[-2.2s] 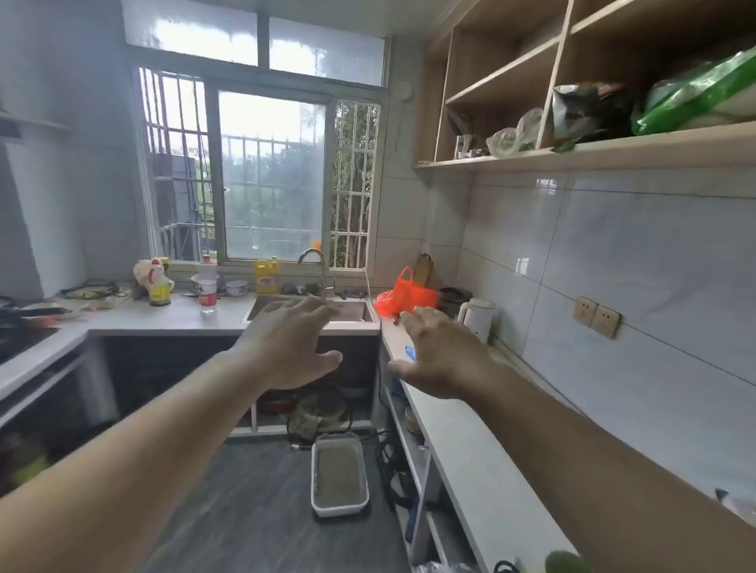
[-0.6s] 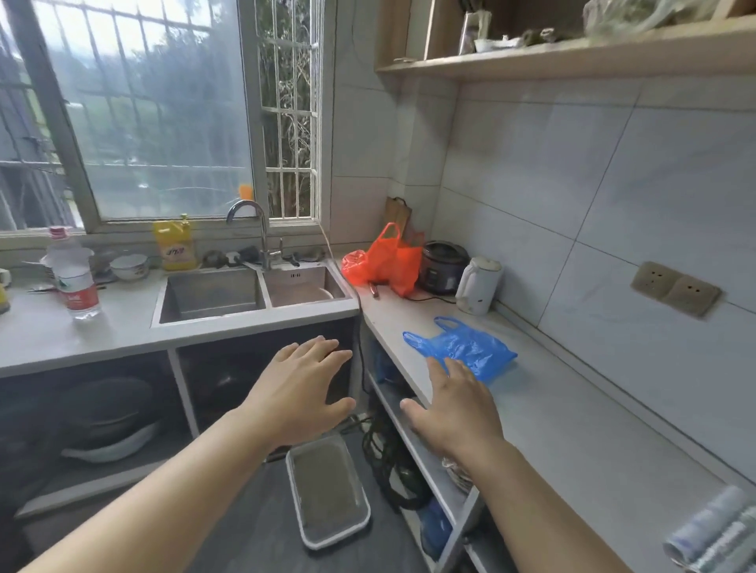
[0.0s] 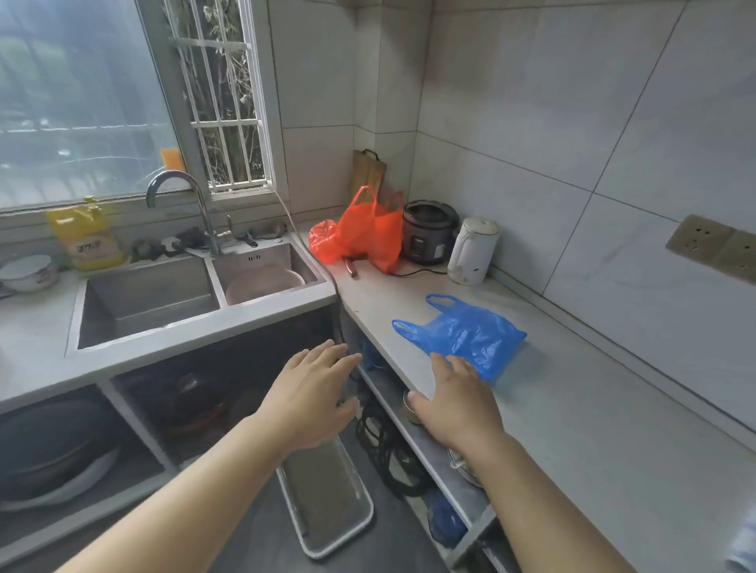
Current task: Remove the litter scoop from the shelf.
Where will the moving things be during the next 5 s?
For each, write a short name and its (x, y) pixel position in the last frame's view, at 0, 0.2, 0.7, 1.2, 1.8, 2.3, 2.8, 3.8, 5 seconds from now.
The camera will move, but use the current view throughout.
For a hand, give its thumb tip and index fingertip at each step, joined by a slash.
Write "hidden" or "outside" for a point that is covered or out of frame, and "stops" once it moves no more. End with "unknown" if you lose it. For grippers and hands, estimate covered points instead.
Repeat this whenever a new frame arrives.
blue plastic bag: (468, 334) (468, 334) (468, 334) (468, 334) (464, 330) (398, 306) (369, 287) (400, 107) (388, 55)
left hand: (358, 393)/(363, 344) (351, 379)/(360, 339) (380, 370)/(392, 344) (410, 347)/(410, 329) (419, 334)/(410, 329) (391, 293)/(396, 287) (367, 242)/(368, 237) (389, 29)/(394, 28) outside
right hand: (413, 386)/(435, 351) (408, 373)/(430, 350) (432, 373)/(445, 370) (444, 344)/(455, 336) (441, 341)/(441, 344) (386, 320)/(390, 319) (384, 268)/(389, 260) (440, 25)/outside outside

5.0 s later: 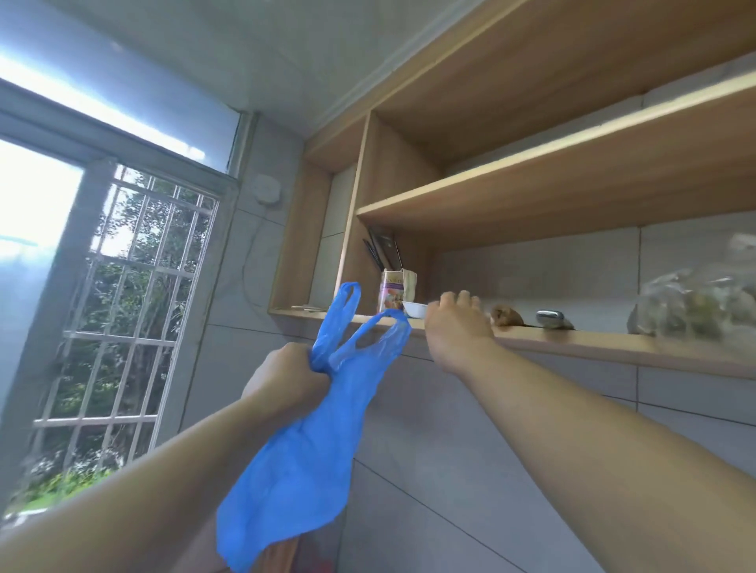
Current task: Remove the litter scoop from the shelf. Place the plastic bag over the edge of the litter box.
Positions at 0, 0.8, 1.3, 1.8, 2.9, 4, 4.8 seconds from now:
blue plastic bag: (310, 449) (281, 456) (250, 475) outside hidden hidden hidden
white slotted litter scoop: (418, 311) (412, 311) (360, 294) (139, 550) hidden hidden hidden
left hand: (313, 381)/(316, 385) (289, 386)/(290, 392) (254, 399)/(254, 408) outside unknown
right hand: (447, 337)/(442, 309) (440, 328)/(438, 305) (415, 330)/(406, 291) outside/(309, 490) unknown

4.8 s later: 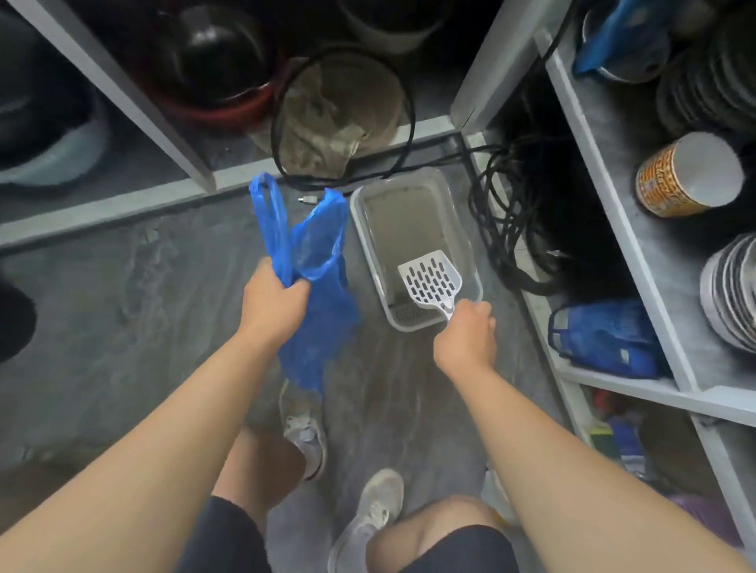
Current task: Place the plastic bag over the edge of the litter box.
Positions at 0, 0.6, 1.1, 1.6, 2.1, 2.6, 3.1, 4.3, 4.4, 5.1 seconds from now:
blue plastic bag: (317, 301) (332, 269) (319, 291) (323, 298) (351, 311) (355, 291) (357, 302) (359, 300) (357, 297) (348, 327)
white slotted litter scoop: (435, 286) (413, 280) (402, 274) (398, 275) (421, 326) stops
left hand: (302, 277)/(298, 273) (327, 249)/(322, 240) (322, 269)/(314, 260) (331, 277)/(322, 267) (349, 302)/(353, 285) (350, 255)/(304, 243) (321, 276)/(289, 241) (323, 265)/(335, 264) (313, 262)/(322, 254) (377, 276)/(375, 280)
right hand: (456, 334)/(458, 317) (423, 302)/(427, 291) (412, 292)/(413, 282) (400, 286)/(408, 274) (389, 279)/(392, 288) (399, 280)/(396, 278) (387, 300)/(386, 299) (395, 298)/(385, 281) (402, 296)/(391, 284) (381, 307)/(371, 285)

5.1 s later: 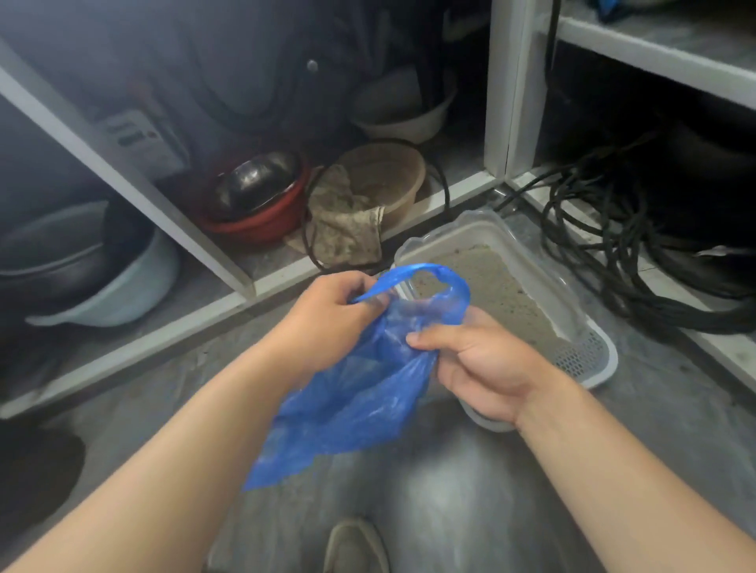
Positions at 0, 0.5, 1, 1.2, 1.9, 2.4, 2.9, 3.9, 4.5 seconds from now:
blue plastic bag: (360, 390) (370, 423) (364, 423) (353, 411) (360, 436) (407, 340) (402, 316) (418, 410) (397, 380)
left hand: (390, 294)/(391, 305) (378, 306)/(386, 304) (375, 295)/(379, 312) (397, 343)/(392, 280) (396, 320)/(400, 295) (329, 336)/(319, 347) (327, 260)/(347, 266) (395, 275)/(379, 252) (373, 292)/(391, 292)
right hand: (409, 346)/(387, 313) (429, 319)/(402, 317) (397, 347)/(407, 346) (424, 328)/(437, 347) (424, 330)/(422, 328) (499, 302)/(491, 302) (467, 311)/(456, 308) (447, 287)/(452, 291) (415, 300)/(426, 262)

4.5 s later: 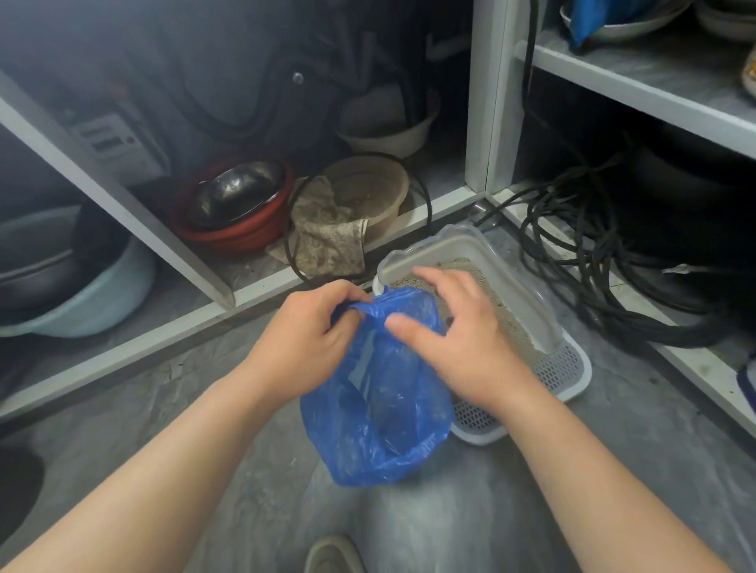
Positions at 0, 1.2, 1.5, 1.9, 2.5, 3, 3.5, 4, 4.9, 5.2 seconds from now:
blue plastic bag: (378, 396) (361, 404) (340, 345) (358, 342) (361, 370) (351, 372) (335, 377) (328, 378) (323, 388) (319, 381)
left hand: (356, 307)/(373, 307) (338, 310)/(326, 320) (283, 286)/(285, 298) (281, 303)/(284, 315) (346, 366)/(368, 362) (362, 414)/(357, 317) (292, 364)/(285, 330) (285, 378)/(272, 378) (283, 397)/(272, 399) (271, 402)/(262, 402)
right hand: (397, 316)/(408, 278) (399, 316)/(426, 288) (388, 319)/(427, 340) (449, 346)/(447, 355) (396, 340)/(392, 347) (411, 329)/(411, 339) (387, 346)/(383, 350) (370, 346)/(363, 352) (355, 358)/(364, 346) (384, 353)/(376, 339)

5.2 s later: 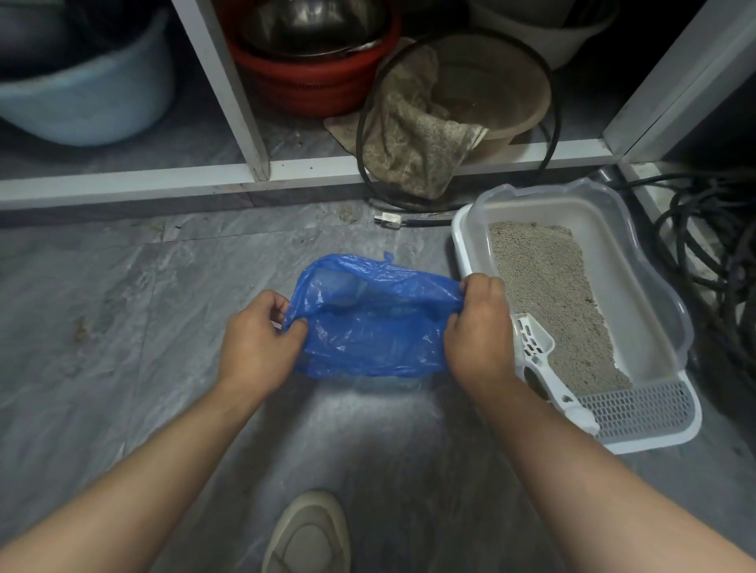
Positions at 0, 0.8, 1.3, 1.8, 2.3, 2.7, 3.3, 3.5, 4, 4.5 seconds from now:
blue plastic bag: (372, 319) (375, 314) (357, 316) (367, 328) (362, 340) (372, 353) (370, 366) (376, 364) (357, 355) (359, 355)
left hand: (300, 322)/(291, 319) (335, 340)/(356, 267) (405, 342)/(411, 316) (413, 379)/(390, 326) (394, 363)/(380, 328) (382, 357)/(377, 325) (404, 335)/(402, 303) (389, 349)/(386, 312) (365, 290)/(360, 295) (368, 298)/(356, 291)
right hand: (467, 314)/(463, 293) (443, 290)/(434, 296) (433, 293)/(429, 297) (434, 292)/(436, 297) (404, 316)/(427, 314) (438, 325)/(434, 325) (437, 313)/(431, 317) (432, 316)/(429, 318) (419, 304)/(419, 301) (422, 309)/(417, 314)

